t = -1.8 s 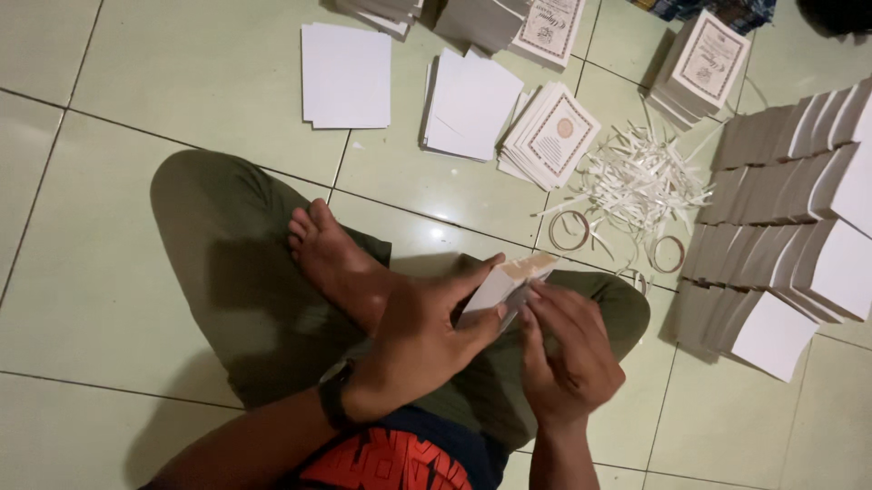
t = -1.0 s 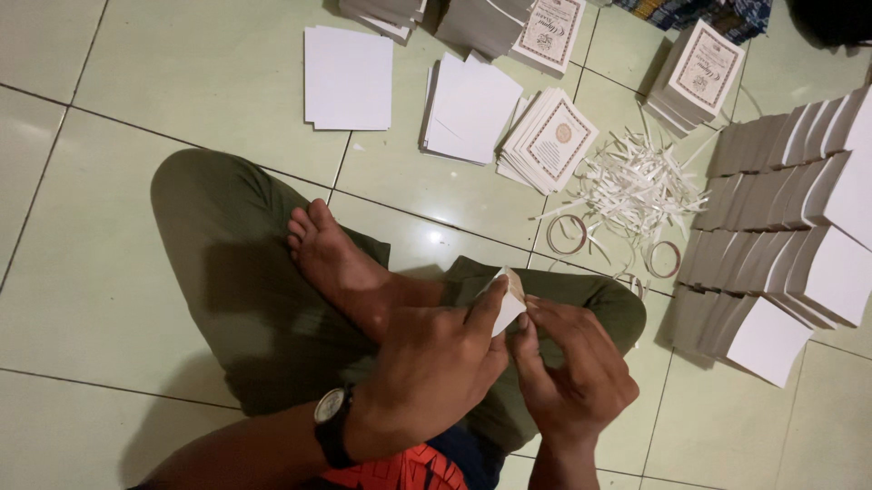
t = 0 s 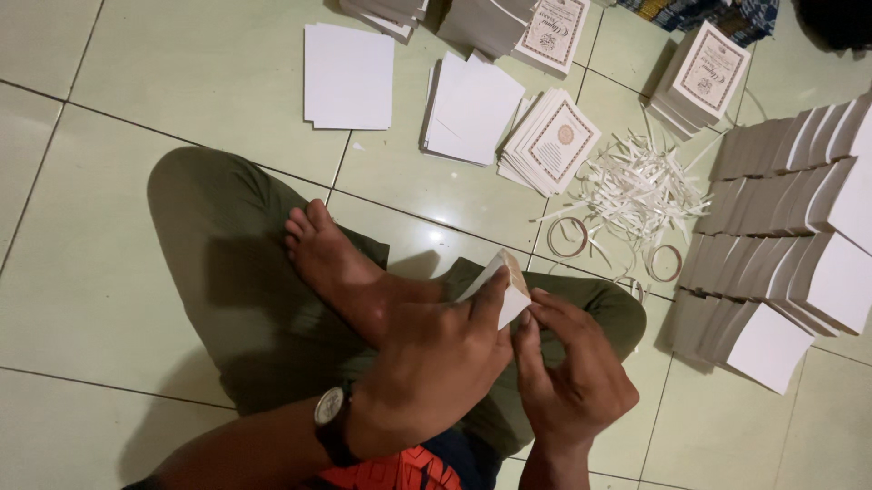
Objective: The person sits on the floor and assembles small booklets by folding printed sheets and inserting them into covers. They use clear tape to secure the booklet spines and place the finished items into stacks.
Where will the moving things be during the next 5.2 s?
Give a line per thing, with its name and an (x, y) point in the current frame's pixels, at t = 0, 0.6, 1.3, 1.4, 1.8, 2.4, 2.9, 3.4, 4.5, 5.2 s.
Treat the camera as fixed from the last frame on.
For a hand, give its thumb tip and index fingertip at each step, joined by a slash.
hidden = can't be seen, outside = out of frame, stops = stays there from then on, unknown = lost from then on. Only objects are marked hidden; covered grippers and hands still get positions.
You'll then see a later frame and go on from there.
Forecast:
small booklet with ornate title page: (501, 289) (491, 278) (472, 239) (468, 230) (456, 226) (459, 228) (465, 220) (463, 206) stops
printed sheet with round medallion: (560, 142) (560, 142) (560, 142) (560, 142) (560, 142) (560, 142) (576, 138) (577, 138) (478, 240) (470, 212)
left hand: (506, 331)/(501, 272) (519, 329)/(505, 280) (466, 221)/(468, 196) (461, 206)/(459, 188) (444, 201)/(431, 193) (450, 225)/(421, 186) (445, 212)/(420, 173) (513, 227)/(511, 210) (447, 221)/(441, 220) (434, 204)/(428, 195)
right hand: (531, 314)/(535, 320) (541, 319)/(538, 324) (656, 257)/(662, 262) (675, 245)/(677, 249) (657, 257)/(654, 257) (574, 185)/(592, 184) (570, 173)/(586, 174) (575, 170)/(593, 180) (518, 252)/(528, 236) (505, 232)/(514, 221)

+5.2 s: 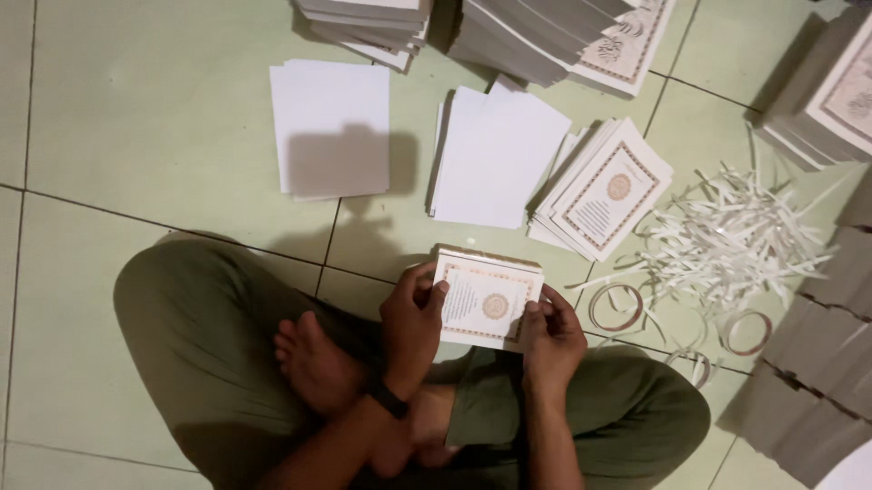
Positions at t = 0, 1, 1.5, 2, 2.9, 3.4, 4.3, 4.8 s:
small booklet with ornate title page: (488, 259) (488, 259) (488, 259) (488, 259) (488, 259) (488, 259) (482, 302) (470, 317)
printed sheet with round medallion: (486, 304) (492, 293) (493, 290) (493, 288) (493, 287) (494, 287) (483, 346) (460, 365)
left hand: (442, 290)/(436, 273) (446, 287)/(440, 269) (445, 288)/(439, 269) (445, 286)/(441, 270) (445, 287)/(438, 268) (444, 287)/(438, 267) (471, 268)/(440, 255) (457, 258)/(444, 250)
right hand: (533, 314)/(546, 298) (538, 309)/(545, 294) (537, 308)/(544, 294) (537, 307)/(543, 294) (537, 308)/(542, 294) (536, 308)/(540, 294) (483, 268)/(536, 275) (505, 267)/(535, 278)

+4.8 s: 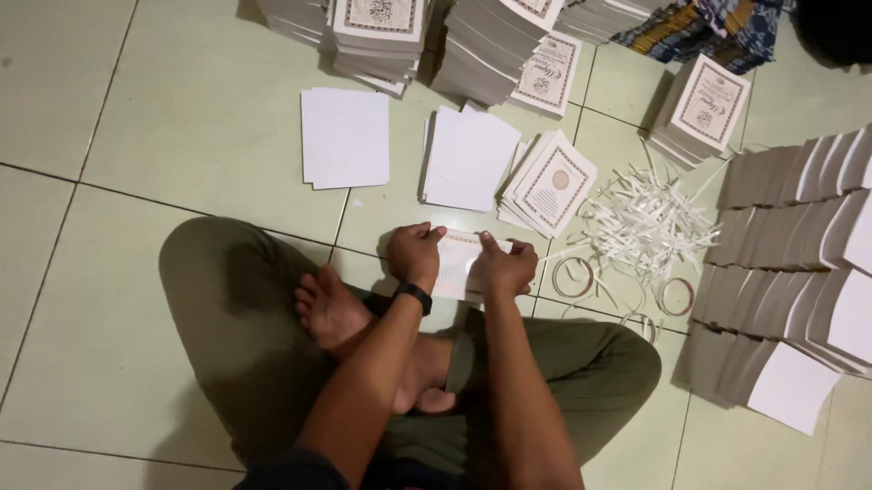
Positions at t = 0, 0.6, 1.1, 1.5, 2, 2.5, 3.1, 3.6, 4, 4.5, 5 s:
thin tape roll: (572, 276) (576, 275) (606, 286) (619, 324) (610, 353) (591, 331) (616, 399) (632, 389) (602, 366) (573, 342) (585, 340)
left hand: (444, 235)/(432, 233) (440, 258)/(416, 234) (458, 309)/(507, 258) (558, 336)/(582, 310) (581, 371)/(582, 305) (562, 370)/(558, 313) (584, 426)/(614, 409) (610, 440)/(623, 416) (600, 431)/(617, 404) (550, 369)/(548, 311) (549, 373)/(548, 325)
right hand: (483, 243)/(507, 252) (563, 280)/(572, 274) (605, 309)/(608, 310) (650, 369)/(640, 363) (653, 414)/(636, 415) (583, 395)/(594, 349) (648, 415)/(657, 398) (637, 402)/(646, 387) (568, 384)/(566, 353) (591, 409)/(599, 373) (564, 395)/(600, 357)

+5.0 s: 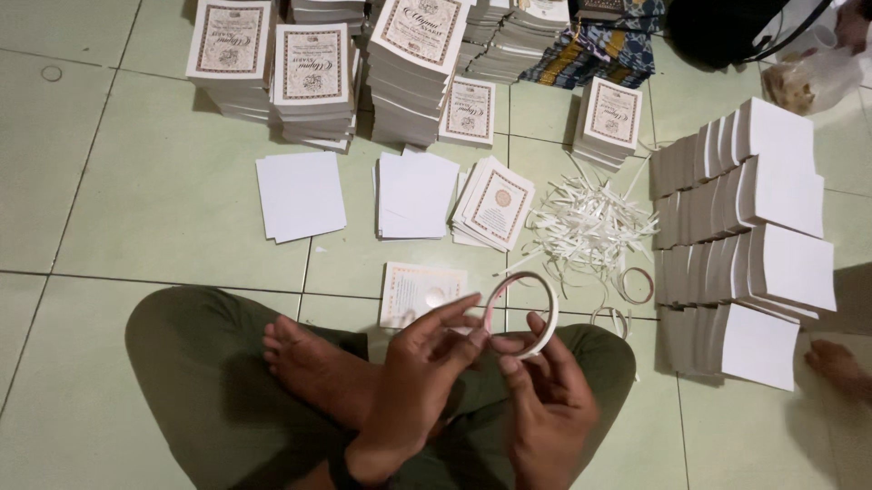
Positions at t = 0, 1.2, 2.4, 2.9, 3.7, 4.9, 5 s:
thin tape roll: (520, 314) (458, 332) (476, 284) stops
left hand: (486, 344)/(482, 305) (444, 326)/(444, 330) (386, 273)/(385, 272) (386, 269)/(385, 269) (389, 269)/(387, 271) (368, 273)/(368, 271) (380, 265)/(368, 255)
right hand: (508, 365)/(535, 326) (480, 348)/(479, 335) (471, 283)/(479, 285) stops

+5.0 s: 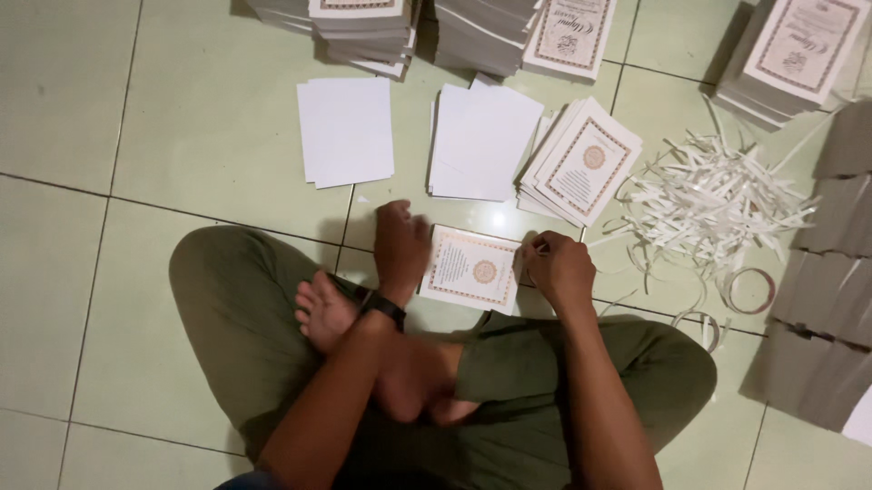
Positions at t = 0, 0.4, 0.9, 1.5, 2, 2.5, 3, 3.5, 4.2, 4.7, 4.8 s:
small booklet with ornate title page: (471, 268) (491, 276) (475, 271) (475, 271) (461, 269) (455, 270) (420, 321) (420, 321) (464, 278) (463, 270) (461, 267)
printed sheet with round medallion: (471, 268) (491, 276) (475, 271) (475, 271) (461, 269) (455, 270) (420, 321) (420, 321) (464, 278) (463, 270) (461, 267)
thin tape roll: (537, 259) (534, 257) (537, 262) (539, 265) (544, 267) (545, 260) (533, 312) (501, 365) (590, 273) stops
left hand: (423, 227)/(412, 212) (512, 252)/(491, 235) (458, 239)/(452, 236) (443, 228)/(436, 233) (513, 270)/(515, 257) (509, 272)/(513, 262) (502, 330)/(506, 305) (465, 392)/(476, 392) (440, 240)/(419, 216) (468, 236)/(434, 215) (465, 236)/(432, 215)
right hand: (528, 256)/(534, 256) (531, 253)/(533, 256) (537, 257)/(536, 257) (532, 253)/(530, 252) (531, 253)/(537, 248) (534, 255)/(537, 250) (582, 327)/(564, 306) (541, 386)/(527, 356) (574, 287)/(592, 264) (482, 235)/(522, 233) (480, 239)/(519, 233)

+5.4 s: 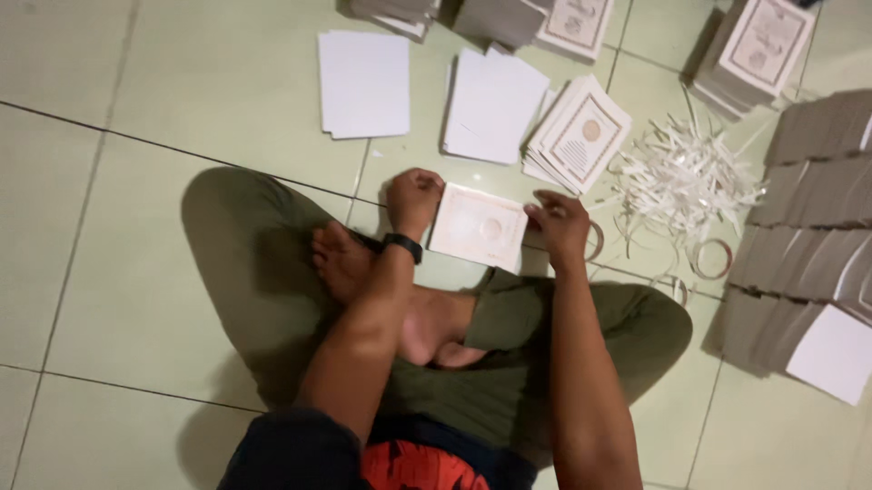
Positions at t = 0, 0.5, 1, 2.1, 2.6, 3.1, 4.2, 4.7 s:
white tape backing strip: hidden (449, 194) hidden (541, 184) (684, 222) (692, 221) hidden hidden
folded white sheet with gold print inside: (496, 106) (496, 106) (496, 106) (496, 106) (496, 106) (494, 109) (500, 127) (481, 194)
left hand: (445, 187)/(443, 185) (448, 198)/(449, 194) (443, 202)/(449, 196) (444, 202)/(447, 191) (479, 163)/(494, 122) (454, 161)/(488, 142) (488, 147)/(488, 152) (476, 206)/(458, 180)
right hand: (520, 210)/(536, 199) (460, 194)/(459, 190) (450, 196)/(464, 197) (579, 172)/(576, 170) (707, 222)/(699, 222) (723, 209)/(703, 220) (659, 207)/(657, 213) (530, 253)/(549, 235)

